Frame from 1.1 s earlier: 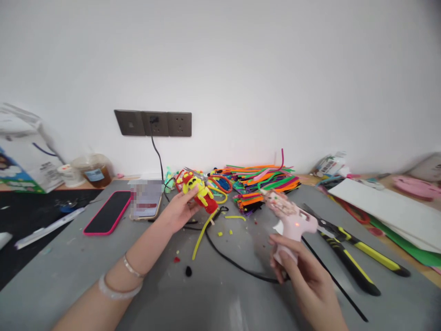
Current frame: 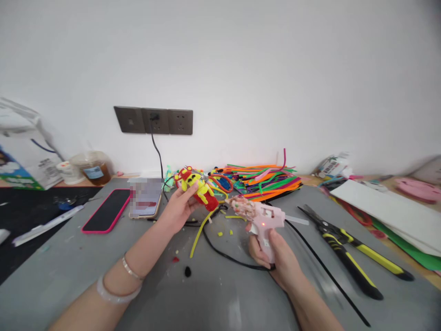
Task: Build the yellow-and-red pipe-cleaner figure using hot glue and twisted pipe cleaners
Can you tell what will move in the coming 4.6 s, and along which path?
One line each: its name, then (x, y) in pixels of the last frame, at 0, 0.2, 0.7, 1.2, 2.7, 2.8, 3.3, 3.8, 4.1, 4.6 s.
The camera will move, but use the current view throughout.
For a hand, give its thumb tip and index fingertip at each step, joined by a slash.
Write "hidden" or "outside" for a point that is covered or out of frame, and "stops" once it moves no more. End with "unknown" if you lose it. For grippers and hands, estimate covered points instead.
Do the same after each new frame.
pink hot glue gun: (263, 218) (258, 220) (258, 221) (259, 221) (262, 221) (263, 221) (262, 221) (263, 222) (271, 220) (266, 226)
right hand: (269, 228)/(247, 234) (264, 232)/(247, 241) (261, 235)/(247, 245) (263, 234)/(248, 242) (264, 236)/(251, 246) (269, 235)/(248, 242) (268, 237)/(250, 244) (265, 237)/(251, 246) (273, 236)/(251, 232) (268, 239)/(249, 243)

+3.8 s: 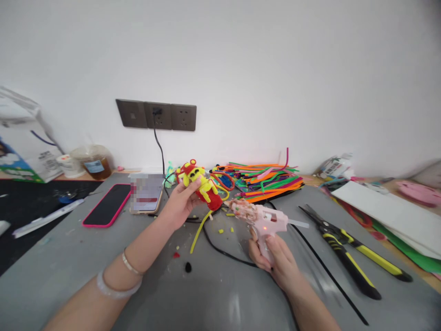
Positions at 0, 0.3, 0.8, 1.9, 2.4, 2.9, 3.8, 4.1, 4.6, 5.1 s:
yellow-and-red pipe-cleaner figure: (204, 186) (204, 186) (204, 188) (208, 193) (209, 207) (209, 208) (203, 216) (200, 216) (219, 216) (219, 216)
pink hot glue gun: (265, 220) (273, 218) (268, 224) (281, 220) (285, 218) (276, 217) (277, 221) (277, 222) (272, 220) (259, 201)
left hand: (203, 180)/(202, 179) (203, 179)/(202, 178) (204, 182)/(202, 179) (209, 186)/(207, 186) (216, 199)/(200, 184) (209, 198)/(198, 188) (202, 208)/(190, 211) (196, 211)/(187, 213) (193, 200)/(187, 203) (221, 179)/(221, 182)
right hand: (267, 235)/(252, 244) (275, 234)/(252, 230) (270, 237)/(250, 240) (284, 233)/(259, 226) (287, 229)/(263, 225) (280, 228)/(267, 239) (279, 233)/(269, 247) (279, 232)/(267, 243) (274, 231)/(266, 243) (261, 208)/(262, 219)

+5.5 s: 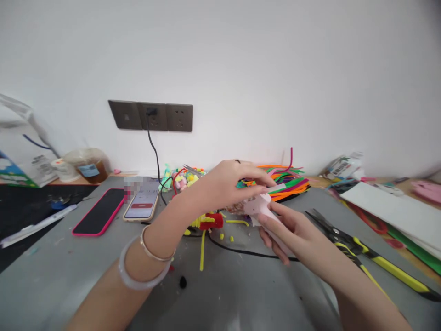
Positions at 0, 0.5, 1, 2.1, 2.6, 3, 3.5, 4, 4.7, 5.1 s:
pink hot glue gun: (256, 206) (259, 212) (260, 215) (257, 213) (259, 214) (259, 213) (259, 214) (259, 213) (259, 213) (263, 212)
left hand: (266, 188)/(278, 190) (285, 194)/(290, 197) (279, 192)/(280, 203) (273, 192)/(272, 203) (273, 193)/(267, 202) (270, 191)/(267, 204) (269, 189)/(268, 203) (268, 189)/(268, 204) (267, 185)/(266, 202) (264, 176)/(270, 200)
right hand: (255, 212)/(259, 225) (258, 220)/(263, 236) (259, 219)/(256, 221) (257, 218)/(259, 220) (259, 221)/(258, 220) (259, 220)/(258, 220) (260, 220)/(258, 220) (261, 219)/(259, 221) (258, 218)/(260, 220) (263, 218)/(264, 217)

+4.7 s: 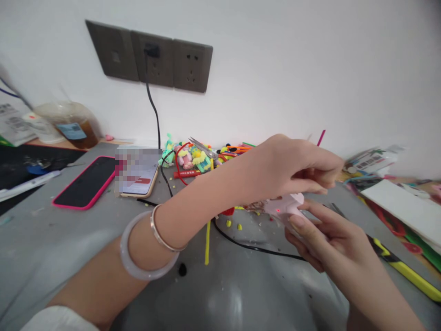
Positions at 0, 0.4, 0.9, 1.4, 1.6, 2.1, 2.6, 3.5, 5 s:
pink hot glue gun: (284, 206) (289, 205) (286, 205) (284, 206) (284, 207) (284, 207) (285, 208) (289, 209) (293, 209)
left hand: (320, 174)/(311, 197) (330, 160)/(319, 195) (318, 165)/(308, 196) (312, 172)/(306, 197) (313, 175)/(306, 199) (313, 175)/(309, 202) (316, 178)/(307, 205) (331, 190)/(332, 208) (335, 128)/(338, 151)
right hand: (287, 213)/(280, 213) (293, 214)/(285, 210) (289, 215)/(283, 213) (288, 214)/(280, 213) (288, 215)/(278, 210) (287, 216)/(278, 210) (291, 216)/(279, 209) (295, 217)/(288, 225) (298, 223)/(304, 258)

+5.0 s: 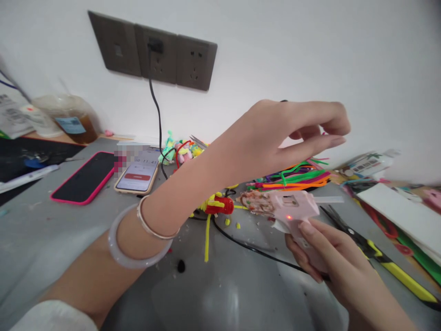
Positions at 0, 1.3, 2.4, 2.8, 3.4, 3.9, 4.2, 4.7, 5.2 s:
yellow-and-red pipe-cleaner figure: (215, 204) (215, 204) (215, 204) (215, 204) (215, 204) (215, 204) (204, 203) stops
pink hot glue gun: (291, 209) (288, 213) (292, 222) (298, 226) (304, 231) (332, 237) (330, 246) (343, 277) (329, 267)
left hand: (339, 128)/(340, 152) (341, 126)/(341, 152) (336, 126)/(336, 138) (341, 131)/(338, 142) (341, 128)/(334, 141) (274, 153)/(258, 144) (200, 206)/(193, 193) (197, 206)/(191, 191) (202, 210)/(195, 196)
right hand: (297, 222)/(301, 257) (286, 225)/(301, 263) (292, 236)/(296, 270) (297, 236)/(277, 246) (302, 244)/(289, 267) (319, 242)/(291, 257) (315, 242)/(287, 245) (317, 262)/(297, 283) (306, 251)/(301, 288)

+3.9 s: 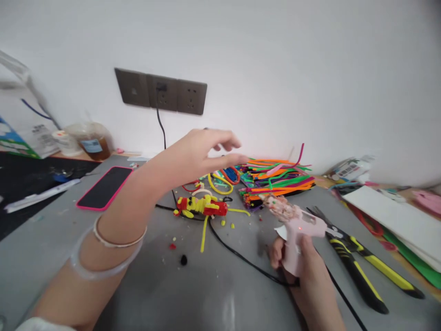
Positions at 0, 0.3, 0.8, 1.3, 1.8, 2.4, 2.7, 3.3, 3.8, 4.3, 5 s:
yellow-and-red pipe-cleaner figure: (202, 206) (203, 206) (204, 205) (204, 204) (203, 203) (206, 198) (207, 205) (208, 211) (210, 217) stops
pink hot glue gun: (298, 223) (307, 236) (313, 257) (305, 252) (298, 256) (291, 283) stops
tiny yellow pipe-cleaner piece: (233, 225) (233, 225) (233, 225) (233, 225) (233, 225) (233, 225) (234, 225) (255, 226) (242, 225) (231, 230) (228, 234)
left hand: (244, 162)/(238, 156) (199, 208)/(193, 199) (197, 209)/(192, 197) (201, 212)/(195, 201) (199, 207)/(199, 199) (197, 200)/(201, 190) (199, 205)/(204, 195) (200, 210)/(205, 202) (201, 217)/(208, 209) stops
right hand: (297, 233)/(278, 250) (299, 237)/(279, 244) (299, 252)/(286, 274) (291, 244)/(290, 279) (286, 266)/(293, 300) (239, 225)/(233, 226) (239, 226)/(235, 229) (256, 224)/(257, 224) (243, 223)/(245, 228) (234, 224)/(231, 231) (232, 228)/(228, 232)

